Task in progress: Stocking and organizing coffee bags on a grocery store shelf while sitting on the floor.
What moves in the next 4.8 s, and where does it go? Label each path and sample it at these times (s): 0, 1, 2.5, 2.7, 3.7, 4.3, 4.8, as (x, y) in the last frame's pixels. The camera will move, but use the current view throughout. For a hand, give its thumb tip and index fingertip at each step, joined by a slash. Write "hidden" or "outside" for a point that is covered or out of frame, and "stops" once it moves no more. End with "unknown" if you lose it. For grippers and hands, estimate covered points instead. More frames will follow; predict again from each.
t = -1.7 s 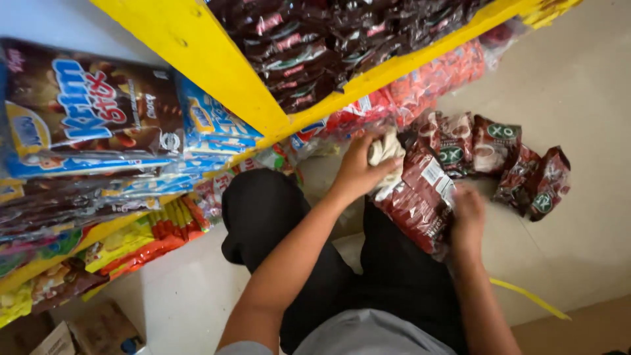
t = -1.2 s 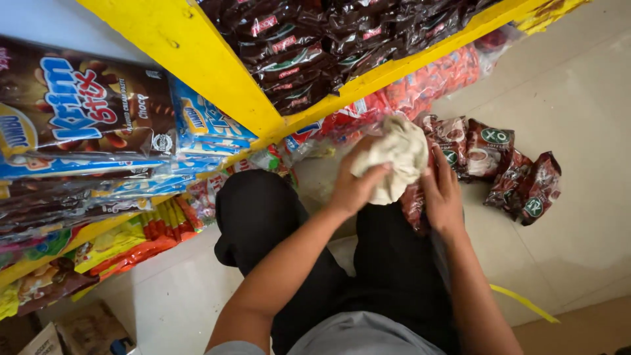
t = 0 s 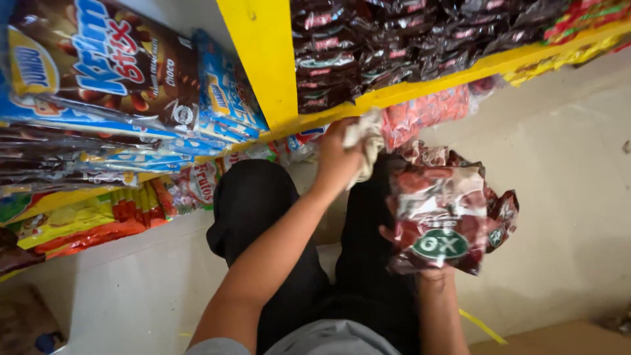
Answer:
cream wiping cloth: (366, 144) (386, 161) (383, 163) (383, 163) (380, 155) (381, 163) (368, 158)
brown XO coffee candy bag: (438, 219) outside outside outside outside stops
brown XO coffee candy bag: (434, 156) (434, 156) (434, 156) (434, 156) (434, 156) (434, 156) (433, 177)
left hand: (367, 146)/(370, 124) (386, 150)/(388, 144) (388, 150)/(390, 142) (388, 151)/(390, 147) (382, 143)/(384, 139) (399, 153)/(382, 142) (383, 148)/(369, 138)
right hand: (461, 219)/(453, 205) outside outside outside outside (464, 192)/(490, 196) (387, 192)/(400, 190)

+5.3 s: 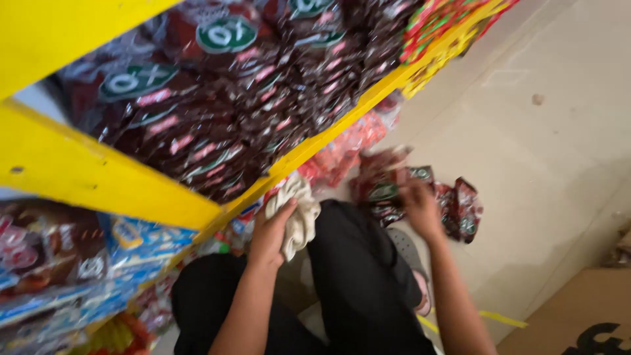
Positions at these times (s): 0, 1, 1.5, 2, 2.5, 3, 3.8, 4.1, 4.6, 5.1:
cream wiping cloth: (297, 212) (340, 219) (333, 208) (394, 257) (315, 203) (332, 222) (348, 216) (368, 251) (341, 223) (337, 231)
brown XO coffee candy bag: (383, 177) (359, 259) (372, 251) (345, 234) (396, 252) (377, 285) (334, 265) (305, 246) (329, 285) (355, 262)
left hand: (300, 201)/(289, 193) (347, 247)/(346, 225) (337, 212)/(327, 200) (385, 264)/(396, 248) (313, 211)/(301, 191) (332, 228)/(329, 207) (345, 238)/(355, 222) (359, 253)/(373, 242) (341, 233)/(329, 198) (342, 246)/(334, 216)
right hand: (401, 192)/(403, 190) (375, 250)/(376, 235) (374, 244)/(385, 229) (382, 262)/(381, 247) (388, 251)/(398, 231) (355, 268)/(358, 256) (359, 294)/(347, 281) (355, 296)/(348, 285) (377, 268)/(388, 243) (389, 256)/(399, 238)

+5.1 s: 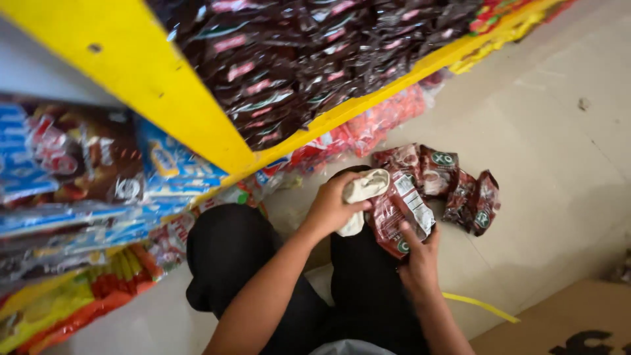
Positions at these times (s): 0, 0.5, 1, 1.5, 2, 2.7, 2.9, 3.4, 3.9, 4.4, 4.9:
cream wiping cloth: (362, 194) (354, 190) (398, 209) (334, 158) (382, 192) (368, 170) (338, 170) (328, 164) (349, 172) (350, 180) (350, 174)
brown XO coffee candy bag: (399, 213) (390, 212) (375, 209) (414, 196) (362, 224) (366, 222) (369, 208) (370, 211) (447, 18) outside hidden
left hand: (364, 209)/(361, 179) (358, 202)/(349, 175) (390, 225)/(403, 204) (332, 156)/(330, 136) (368, 208)/(376, 183) (351, 186)/(355, 169) (340, 174)/(335, 161) (327, 176)/(326, 157) (347, 177)/(342, 164) (354, 181)/(346, 166) (352, 180)/(346, 159)
right hand: (407, 228)/(418, 213) (391, 235)/(413, 213) (411, 232)/(414, 212) (418, 225)/(426, 215) (357, 260)/(357, 231) (383, 241)/(393, 227) (393, 236)/(414, 214) (402, 230)/(404, 214) (502, 44)/(494, 15) outside (428, 159)/(437, 165)

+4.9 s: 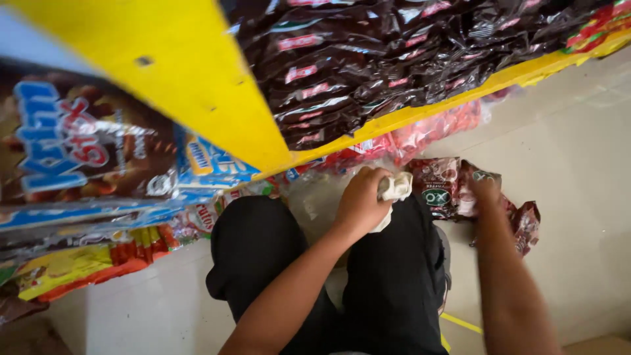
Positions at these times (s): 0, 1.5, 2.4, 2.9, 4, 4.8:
cream wiping cloth: (392, 193) (359, 177) (391, 191) (381, 185) (384, 200) (360, 198)
brown XO coffee candy bag: (435, 186) (414, 234) (409, 239) (410, 237) (397, 234) (421, 235)
left hand: (393, 201)/(391, 177) (375, 174)/(364, 155) (386, 201)/(390, 186) (386, 197)/(378, 182) (379, 217)/(377, 198) (365, 208)/(368, 167)
right hand: (470, 181)/(478, 189) (459, 249)/(460, 236) (431, 244)/(439, 235) (436, 236)/(445, 230) (437, 241)/(425, 230) (410, 275)/(413, 265)

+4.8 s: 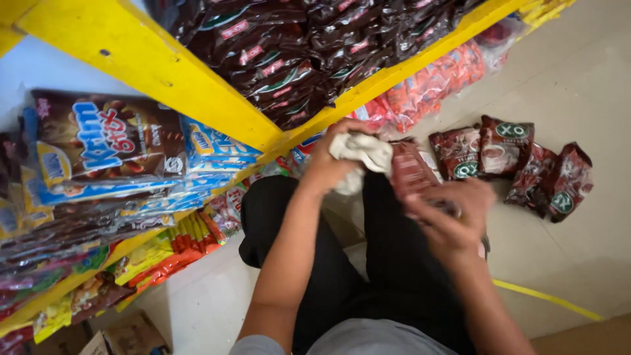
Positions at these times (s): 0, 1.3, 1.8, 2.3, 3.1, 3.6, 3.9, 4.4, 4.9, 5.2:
cream wiping cloth: (360, 156) (404, 143) (363, 153) (388, 158) (398, 171) (395, 173) (396, 172) (395, 166) (409, 175) (398, 160)
brown XO coffee candy bag: (419, 179) (419, 189) (458, 151) outside outside stops
brown XO coffee candy bag: (456, 153) (456, 153) (456, 153) (456, 153) (456, 153) (448, 164) (450, 153) (476, 141) (419, 199) (418, 196)
left hand: (367, 165)/(363, 126) (405, 159)/(403, 139) (367, 150)/(362, 136) (389, 162)/(383, 145) (399, 176)/(398, 157) (399, 179)/(397, 159) (400, 178)/(397, 159) (397, 169)/(392, 147) (420, 185)/(408, 155) (403, 165)/(406, 154)
right hand: (408, 214)/(409, 204) (428, 226)/(458, 213) (473, 195)/(507, 180) outside (518, 118)/(524, 120) (465, 178)/(466, 191) (453, 168)/(452, 174) (495, 172)/(504, 167) (417, 205)/(436, 189) (411, 208)/(434, 191)

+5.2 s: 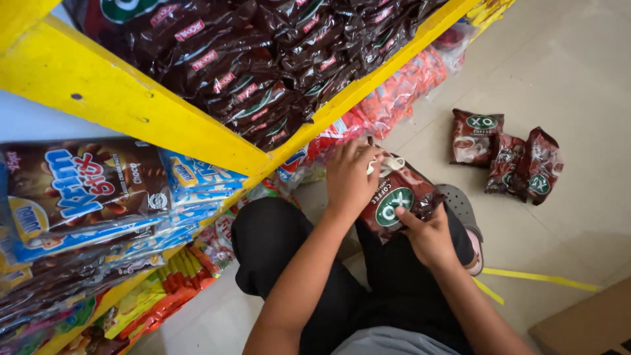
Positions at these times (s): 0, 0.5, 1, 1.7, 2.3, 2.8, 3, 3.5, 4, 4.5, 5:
cream wiping cloth: (374, 164) (382, 151) (363, 158) (343, 160) (407, 190) (411, 181) (382, 144) (389, 147) (366, 147) (363, 163) (342, 152)
brown XO coffee candy bag: (398, 195) (401, 191) (402, 184) (393, 174) (386, 174) (388, 177) (397, 192) (401, 194) (395, 186) (406, 205) (406, 177)
left hand: (380, 167)/(379, 157) (383, 149)/(380, 139) (358, 154)/(353, 146) (342, 146)/(338, 138) (398, 193)/(403, 173) (398, 190)/(409, 174) (376, 157)/(374, 146) (383, 157)/(380, 146) (361, 151)/(356, 139) (363, 169)/(364, 148) (336, 149)/(332, 137)
right hand: (394, 208)/(413, 188) (395, 204)/(408, 195) (406, 197)/(414, 193) (389, 230)/(378, 211) (410, 214)/(434, 175) (407, 226)/(431, 185) (402, 224)/(426, 185) (404, 220)/(428, 185) (410, 210)/(425, 192) (426, 217)/(431, 184) (431, 224)/(442, 215)

